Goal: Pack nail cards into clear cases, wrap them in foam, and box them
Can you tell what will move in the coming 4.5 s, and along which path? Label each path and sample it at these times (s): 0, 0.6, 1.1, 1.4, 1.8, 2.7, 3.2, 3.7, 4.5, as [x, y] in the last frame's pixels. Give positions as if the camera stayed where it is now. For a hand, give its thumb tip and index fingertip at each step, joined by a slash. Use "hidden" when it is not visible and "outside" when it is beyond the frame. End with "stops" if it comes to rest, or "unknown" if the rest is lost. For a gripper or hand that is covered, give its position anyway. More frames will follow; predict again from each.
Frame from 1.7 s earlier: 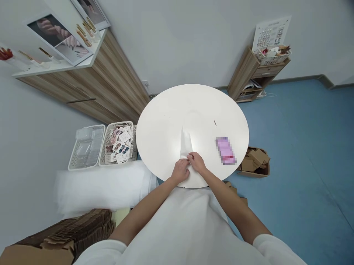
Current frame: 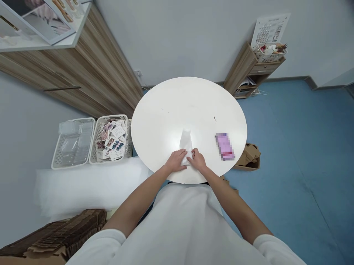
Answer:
white foam sheet wrapped around a clear case: [186, 146] [186, 151] [185, 147] [187, 146] [187, 147] [186, 146] [186, 145] [168, 140] [143, 135]
left hand: [185, 169]/[188, 154] [186, 166]/[187, 153] [186, 158]/[184, 148] [183, 148]/[182, 144] [182, 148]/[179, 146] [181, 155]/[177, 153] [183, 154]/[179, 146] [165, 152]/[161, 143] [144, 148]/[137, 139]
right hand: [188, 159]/[191, 154] [191, 165]/[187, 158] [189, 156]/[188, 155] [189, 149]/[190, 148] [189, 146]/[193, 144] [197, 157]/[197, 151] [190, 154]/[192, 144] [169, 148]/[174, 138] [144, 143]/[148, 134]

